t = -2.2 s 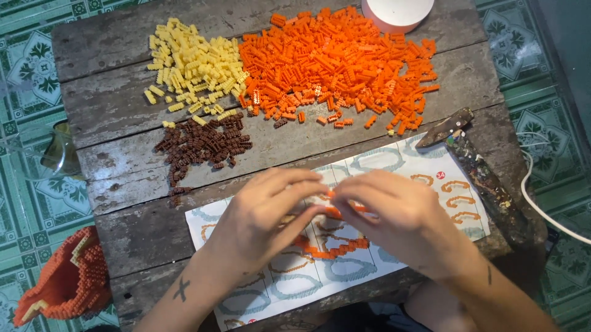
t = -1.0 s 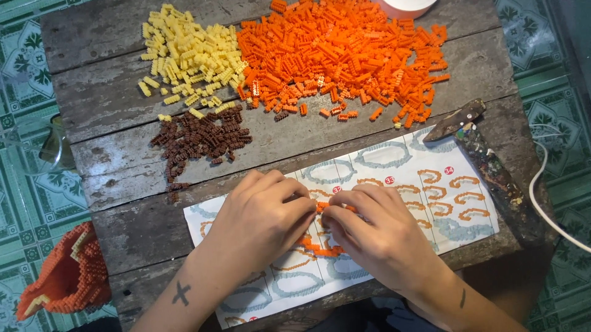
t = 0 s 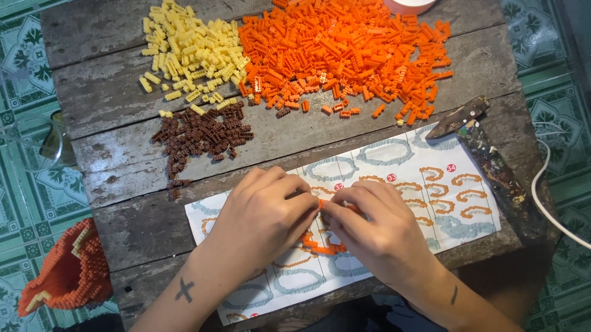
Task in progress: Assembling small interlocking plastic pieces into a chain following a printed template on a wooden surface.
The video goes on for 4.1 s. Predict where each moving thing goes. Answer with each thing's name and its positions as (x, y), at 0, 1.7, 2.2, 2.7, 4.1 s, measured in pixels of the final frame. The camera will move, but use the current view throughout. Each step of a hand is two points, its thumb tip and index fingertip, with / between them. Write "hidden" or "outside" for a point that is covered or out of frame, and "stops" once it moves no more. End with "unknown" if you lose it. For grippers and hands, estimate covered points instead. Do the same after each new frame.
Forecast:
small orange brick: (378, 111) (378, 111) (379, 115) hidden (315, 207)
right hand: (331, 220)/(324, 205) (347, 239)/(342, 221) (380, 120)/(379, 107) (357, 252)/(354, 235) (347, 243)/(342, 223)

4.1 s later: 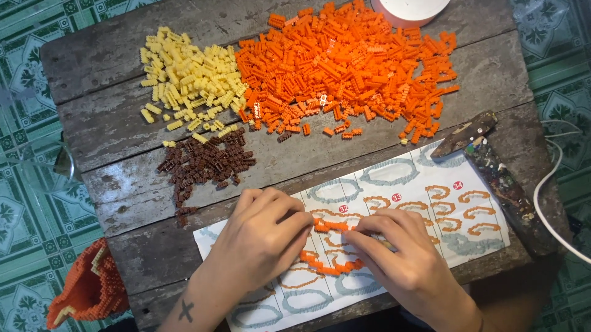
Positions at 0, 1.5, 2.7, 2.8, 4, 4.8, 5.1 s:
orange and yellow brick chain: (332, 246) (317, 251) (338, 248) (338, 248) (351, 240) stops
left hand: (306, 232)/(309, 224) (308, 231)/(311, 223) (318, 233)/(322, 220) (318, 231)/(322, 219) (283, 128)/(283, 120) (310, 160)/(312, 139) (310, 164)/(309, 141)
right hand: (351, 254)/(345, 236) (327, 242)/(324, 233) (363, 256)/(352, 232) (364, 255)/(353, 234) (340, 127)/(340, 118) (332, 157)/(326, 150) (328, 159)/(326, 151)

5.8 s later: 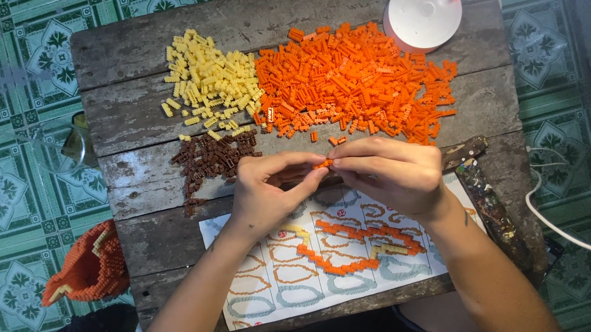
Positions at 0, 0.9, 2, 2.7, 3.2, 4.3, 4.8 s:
orange and yellow brick chain: (351, 247) (351, 247) (333, 240) stops
small orange brick piece: (324, 164) (322, 167) (319, 219) stops
left hand: (319, 175)/(320, 159) (321, 172)/(324, 163) (307, 224)/(310, 218) stops
right hand: (338, 162)/(335, 167) (341, 165)/(332, 169) (337, 248)/(337, 231) (325, 244)/(322, 229) (326, 244)/(322, 229) (326, 243)/(321, 228) (334, 248)/(326, 229)

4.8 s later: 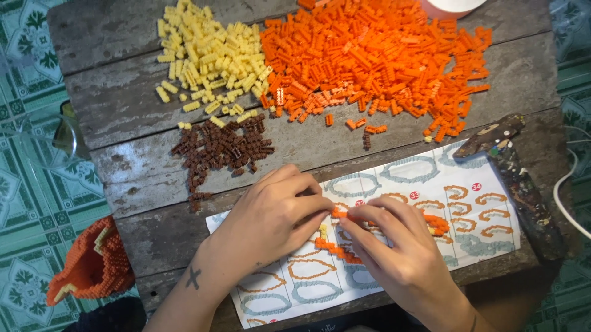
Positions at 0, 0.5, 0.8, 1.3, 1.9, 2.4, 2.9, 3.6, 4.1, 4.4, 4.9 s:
orange and yellow brick chain: (351, 236) (359, 235) (366, 236) (375, 249) (380, 242) stops
small orange brick piece: hidden hidden hidden hidden hidden (338, 127) (340, 148) (335, 141) (338, 140) (342, 147) (342, 149)
left hand: (323, 217)/(327, 210) (316, 209)/(320, 202) (307, 211)/(312, 205) (313, 212)/(319, 208) (308, 158)/(307, 153) (333, 129)/(339, 121) (335, 151)/(344, 140) (337, 152)/(337, 131) (335, 153)/(335, 129) (338, 159)/(335, 136) (339, 159)/(336, 138)
right hand: (352, 242)/(344, 223) (383, 245)/(382, 223) (403, 243)/(401, 221) (410, 206)/(407, 190) (342, 101)/(342, 103) (385, 91)/(369, 101) (409, 116)/(401, 109) (377, 139)/(371, 127) (364, 152)/(359, 138) (360, 158)/(361, 148) (359, 156)/(361, 150)

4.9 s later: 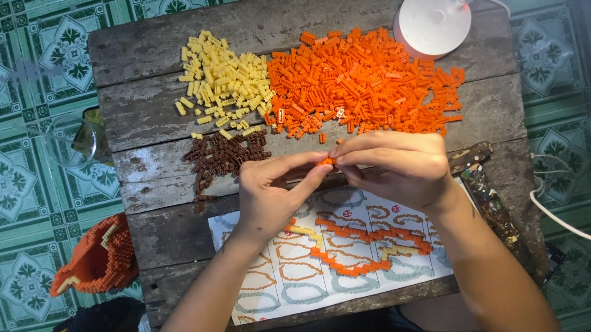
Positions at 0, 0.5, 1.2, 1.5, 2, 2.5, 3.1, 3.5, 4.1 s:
orange and yellow brick chain: (356, 247) (356, 247) (356, 247) (356, 247) (341, 246) stops
small orange brick piece: (327, 162) (328, 157) (329, 156) (324, 163) (319, 211) (322, 217) (326, 224) stops
left hand: (325, 172)/(323, 153) (325, 166)/(324, 150) (325, 164)/(327, 149) (316, 173)/(317, 162) (314, 212)/(313, 206) (314, 216)/(323, 206) (314, 228)/(329, 217) stops
right hand: (342, 169)/(342, 163) (343, 168)/(344, 160) (342, 160)/(340, 154) (343, 160)/(346, 152) (337, 235)/(338, 221) (336, 238)/(337, 222) (334, 240)/(337, 231) stops

